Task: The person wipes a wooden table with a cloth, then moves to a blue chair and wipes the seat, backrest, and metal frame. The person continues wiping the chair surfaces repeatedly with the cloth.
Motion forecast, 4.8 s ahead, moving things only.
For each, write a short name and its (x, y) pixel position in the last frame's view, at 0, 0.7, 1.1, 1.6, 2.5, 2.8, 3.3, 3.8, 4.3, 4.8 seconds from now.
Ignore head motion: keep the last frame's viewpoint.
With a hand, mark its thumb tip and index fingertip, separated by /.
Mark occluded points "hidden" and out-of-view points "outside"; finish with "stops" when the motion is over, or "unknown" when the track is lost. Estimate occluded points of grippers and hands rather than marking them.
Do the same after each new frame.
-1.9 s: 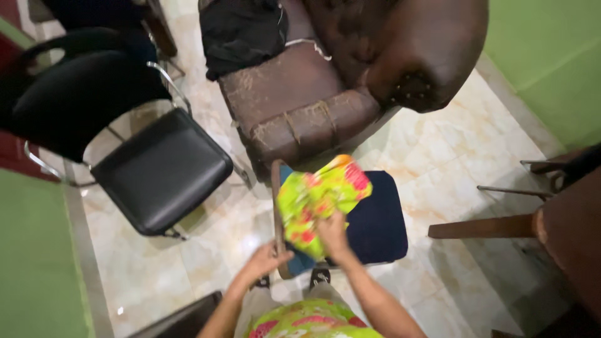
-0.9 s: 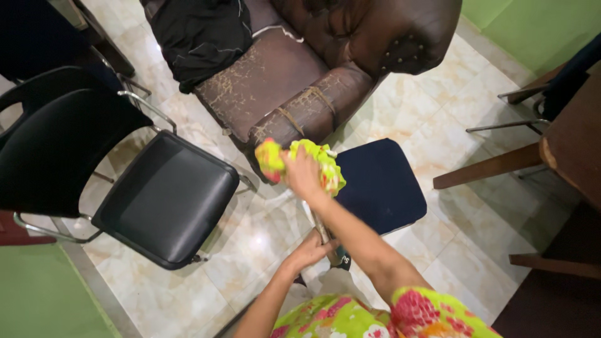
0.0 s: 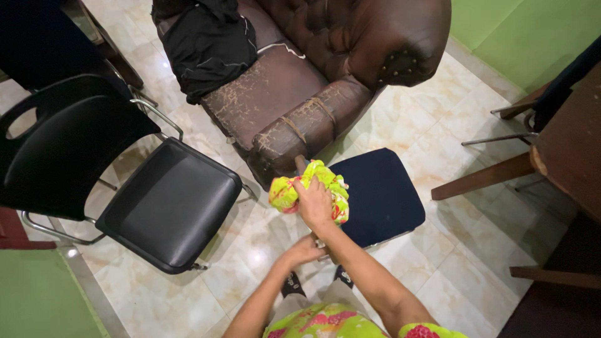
lime green floral cloth: (312, 190) (329, 244) (392, 292) (420, 302) (515, 252) (471, 256) (479, 247) (465, 245) (445, 236) (427, 225)
blue padded metal-frame chair: (357, 204) (365, 230) (402, 239) (426, 245) (445, 201) (445, 203) (449, 204) (459, 201) (460, 199) (478, 201)
left hand: (329, 250)/(323, 235) (291, 246)/(308, 210) (340, 279)/(350, 249) (363, 288)/(362, 260) (403, 263)/(410, 222) (415, 266)/(416, 245) (419, 265)/(421, 232) (421, 263)/(425, 231) (445, 268)/(442, 231) (441, 287)/(447, 246)
right hand: (300, 195)/(297, 182) (310, 270)/(305, 258) (392, 324)/(380, 313) (423, 332)/(415, 328) (481, 274)/(501, 260) (443, 252)/(464, 241) (491, 243)/(487, 237) (479, 245)/(474, 239) (450, 237)/(444, 237) (424, 220)/(424, 215)

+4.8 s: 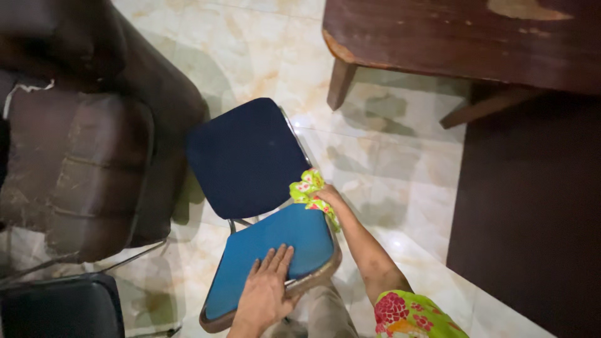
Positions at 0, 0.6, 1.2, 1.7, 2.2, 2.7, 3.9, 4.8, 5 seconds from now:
lime green floral cloth: (312, 192) (313, 183) (315, 232) (211, 280) (309, 222) (263, 258) (242, 250) (188, 294) (203, 272)
blue padded metal-frame chair: (259, 205) (251, 199) (223, 246) (215, 248) (215, 248) (199, 253) (181, 249) (164, 250) (157, 247)
left hand: (298, 291)/(286, 246) (301, 275)/(288, 231) (301, 287)/(265, 239) (180, 319)/(155, 310) (236, 304)/(193, 280) (233, 331)/(188, 291) (228, 331)/(192, 319) (218, 322)/(173, 316) (213, 324)/(170, 320)
right hand: (305, 192)/(306, 184) (315, 189)/(312, 184) (297, 247)/(308, 236) (205, 299)/(195, 289) (316, 223)/(322, 214) (267, 278)/(253, 268) (232, 265)/(240, 262) (213, 306)/(197, 301) (196, 287)/(189, 283)

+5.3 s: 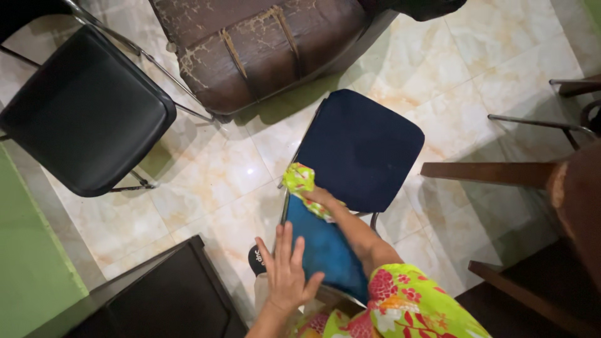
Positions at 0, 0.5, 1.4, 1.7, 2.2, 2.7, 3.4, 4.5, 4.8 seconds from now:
lime green floral cloth: (304, 187) (373, 220) (386, 293) (402, 301) (445, 269) (531, 126) (436, 94) (390, 67) (303, 162)
blue padded metal-frame chair: (347, 192) (356, 207) (357, 228) (358, 218) (367, 189) (382, 149) (364, 127) (330, 137) (344, 111)
left hand: (322, 271)/(299, 235) (320, 242)/(305, 209) (317, 288)/(323, 239) (308, 264)/(313, 238) (354, 252)/(342, 236) (418, 184)/(393, 174) (367, 99)/(372, 95) (309, 59)/(314, 48) (297, 46)/(302, 38)
right hand: (296, 191)/(301, 189) (361, 219)/(363, 211) (368, 321)/(399, 302) (410, 302)/(417, 286) (457, 265)/(478, 256) (516, 118)/(537, 108) (382, 117)/(391, 99) (352, 80)/(376, 60) (294, 185)/(284, 171)

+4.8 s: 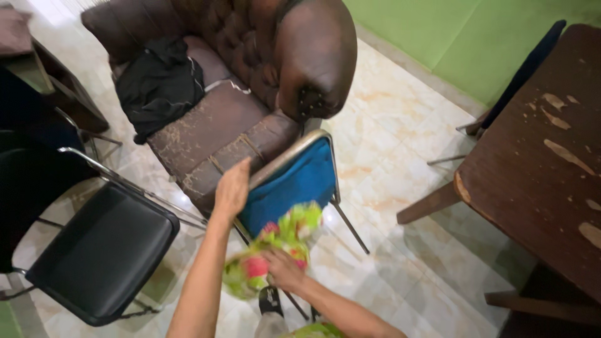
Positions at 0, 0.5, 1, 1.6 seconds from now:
lime green floral cloth: (272, 249) (250, 179) (288, 257) (267, 239)
left hand: (243, 163)/(248, 159) (238, 166)/(249, 162) (262, 176)/(262, 175) (268, 178)/(261, 167)
right hand: (270, 272)/(258, 260) (241, 197)/(250, 167) (270, 278)/(259, 271) (259, 262)/(248, 254)

